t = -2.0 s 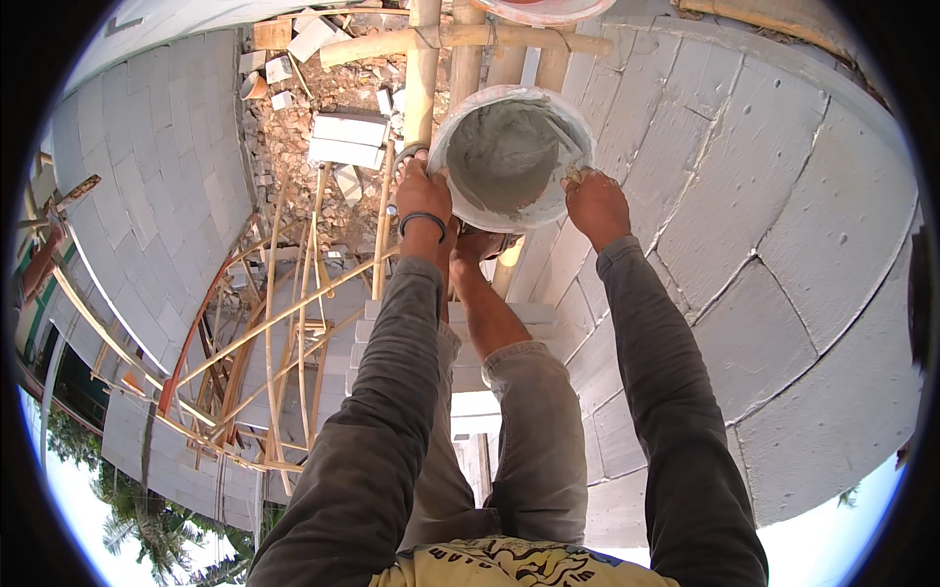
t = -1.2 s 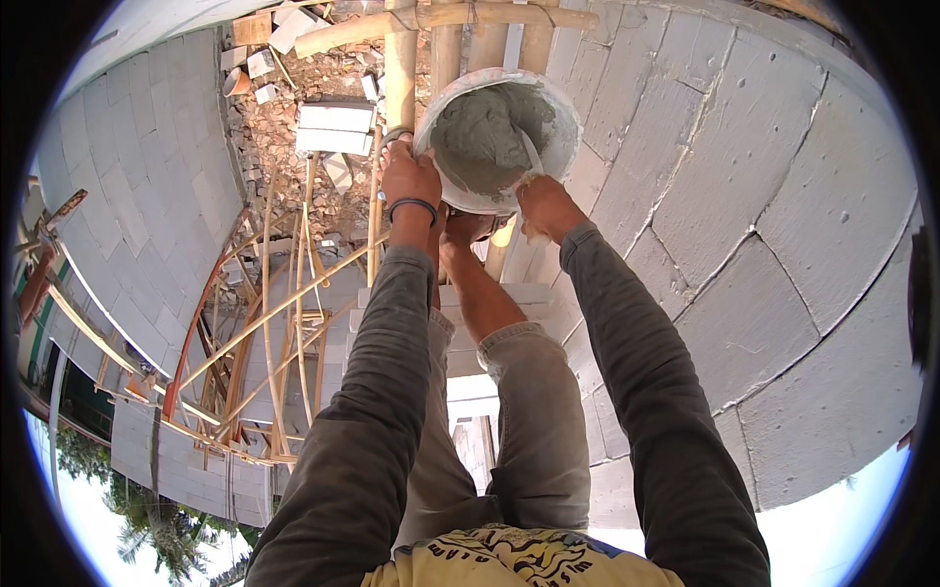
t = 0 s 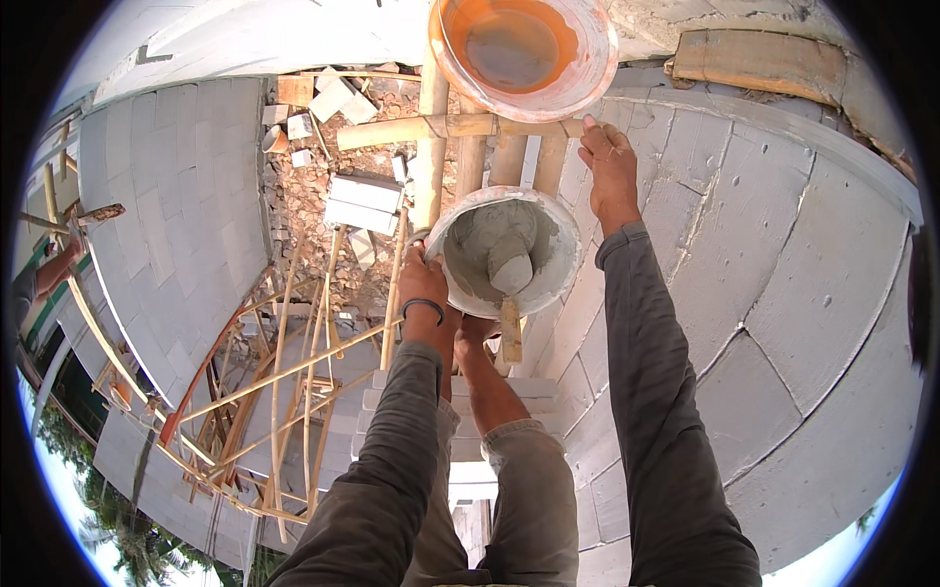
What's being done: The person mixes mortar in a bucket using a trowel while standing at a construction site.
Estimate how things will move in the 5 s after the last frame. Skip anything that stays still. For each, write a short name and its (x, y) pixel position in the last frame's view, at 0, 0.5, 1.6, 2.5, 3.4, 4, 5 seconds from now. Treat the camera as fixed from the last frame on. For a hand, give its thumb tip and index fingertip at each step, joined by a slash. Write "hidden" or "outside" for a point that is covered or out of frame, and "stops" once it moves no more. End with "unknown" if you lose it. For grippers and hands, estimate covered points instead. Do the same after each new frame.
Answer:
mortar-coated mixing bucket: (502, 251) (503, 252) (489, 253) (491, 254) (509, 251) (517, 253) (544, 244)
wooden-handled trowel: (510, 291) (510, 291) (510, 291) (510, 291) (510, 291) (510, 291) (544, 291)
orange water bucket: (523, 48) (542, 97) (596, 253) (593, 259) (562, 76) (517, 54) (517, 54)
left hand: (433, 257)/(419, 254) (435, 260)/(421, 255) (443, 257)/(426, 250) (443, 258)/(427, 249) (447, 265)/(427, 251) (467, 282)/(447, 258) (497, 269)/(489, 237)
right hand: (585, 127)/(586, 129) (587, 149)/(593, 132) (635, 307)/(646, 293) (634, 314)/(644, 299) (587, 129)/(587, 121) (583, 214)/(590, 204) (533, 335)/(556, 311)

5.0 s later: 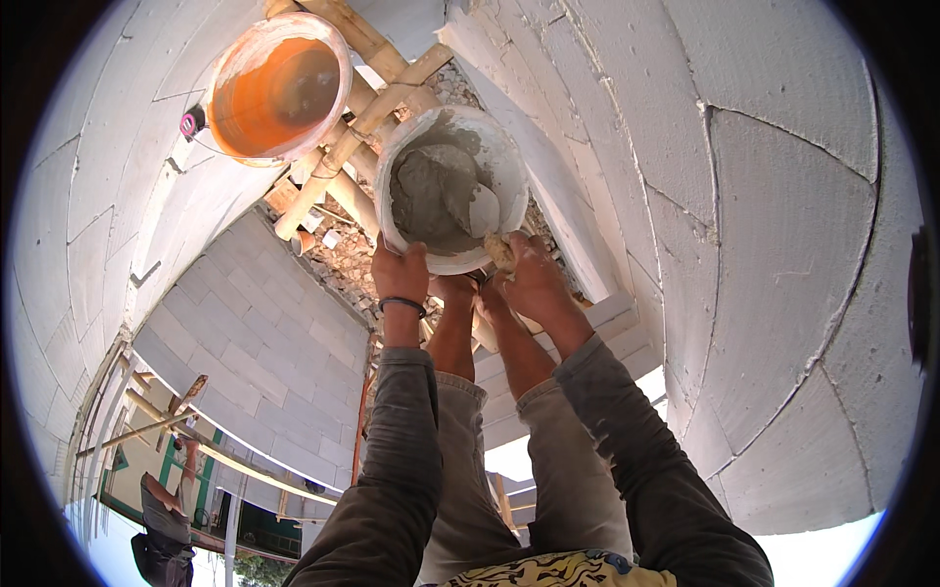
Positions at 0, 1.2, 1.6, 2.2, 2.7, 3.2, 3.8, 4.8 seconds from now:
mortar-coated mixing bucket: (451, 189) (468, 154) (464, 156) (447, 160) (448, 179) (449, 190) stops
wooden-handled trowel: (488, 227) (494, 198) (492, 202) (485, 204) (485, 150) (467, 227) (443, 203) (474, 167)
left hand: (418, 244)/(400, 223) (463, 186)/(420, 151) (465, 188)/(422, 151) (437, 200)/(398, 168) (420, 237)/(400, 219) (426, 247)/(405, 232) stops
right hand: (501, 276)/(513, 238) (511, 232)/(500, 202) (510, 236)/(501, 203) (507, 239)/(500, 204) (514, 197)/(499, 160) (480, 244)/(484, 230) (471, 242)/(458, 204) (500, 217)/(484, 184)

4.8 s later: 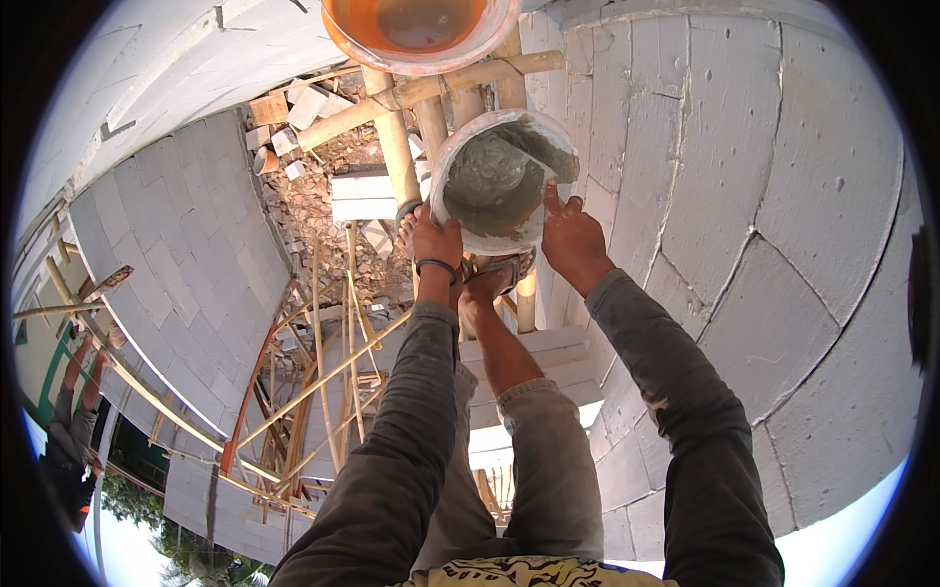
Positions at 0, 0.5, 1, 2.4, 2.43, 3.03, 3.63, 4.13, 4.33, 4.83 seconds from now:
mortar-coated mixing bucket: (504, 181) (510, 181) (509, 182) (504, 179) (520, 169) (523, 245) (528, 369) (642, 536) (653, 569) outside
wooden-handled trowel: (546, 173) (541, 177) (536, 187) (533, 190) (550, 191) (529, 317) (602, 501) (673, 583) (700, 492) outside
left hand: (454, 219)/(438, 199) (457, 219)/(434, 198) (450, 221)/(435, 201) (479, 212)/(451, 193) (485, 209)/(456, 190) (460, 281)/(460, 267) (425, 445)/(417, 412) (509, 560)/(454, 522) outside/(447, 565) outside
right hand: (553, 228)/(552, 193) (520, 219)/(528, 209) (539, 250)/(551, 208) (549, 230)/(548, 192) (556, 233)/(557, 196) (515, 370)/(526, 340) (596, 532)/(598, 505) (670, 580)/(691, 570) (689, 513)/(689, 487) outside/(671, 569)

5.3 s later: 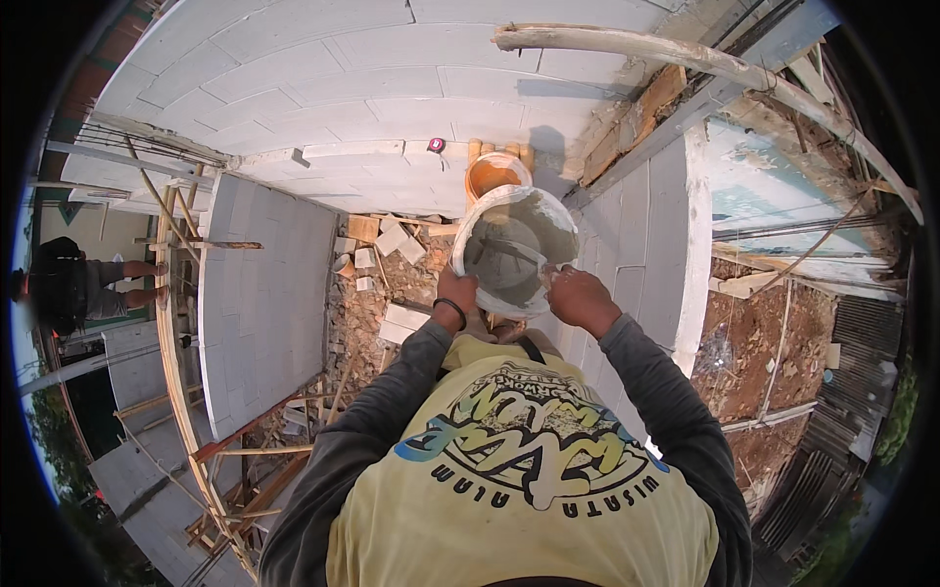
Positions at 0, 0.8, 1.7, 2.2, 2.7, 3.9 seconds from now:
mortar-coated mixing bucket: (515, 251) (579, 237) (604, 243) (599, 224) (589, 229) (508, 255)
wooden-handled trowel: (539, 263) (610, 265) (627, 272) (601, 238) (598, 255) (517, 270)
left hand: (475, 274)/(474, 257) (527, 243)/(534, 220) (567, 215)/(578, 203) (564, 196)/(579, 187) (554, 203)/(565, 190) (480, 256)/(482, 250)
right hand: (557, 295)/(556, 279) (604, 298)/(604, 290) (612, 283)/(619, 288) (587, 260)/(585, 258) (576, 275)/(579, 273) (510, 285)/(520, 281)

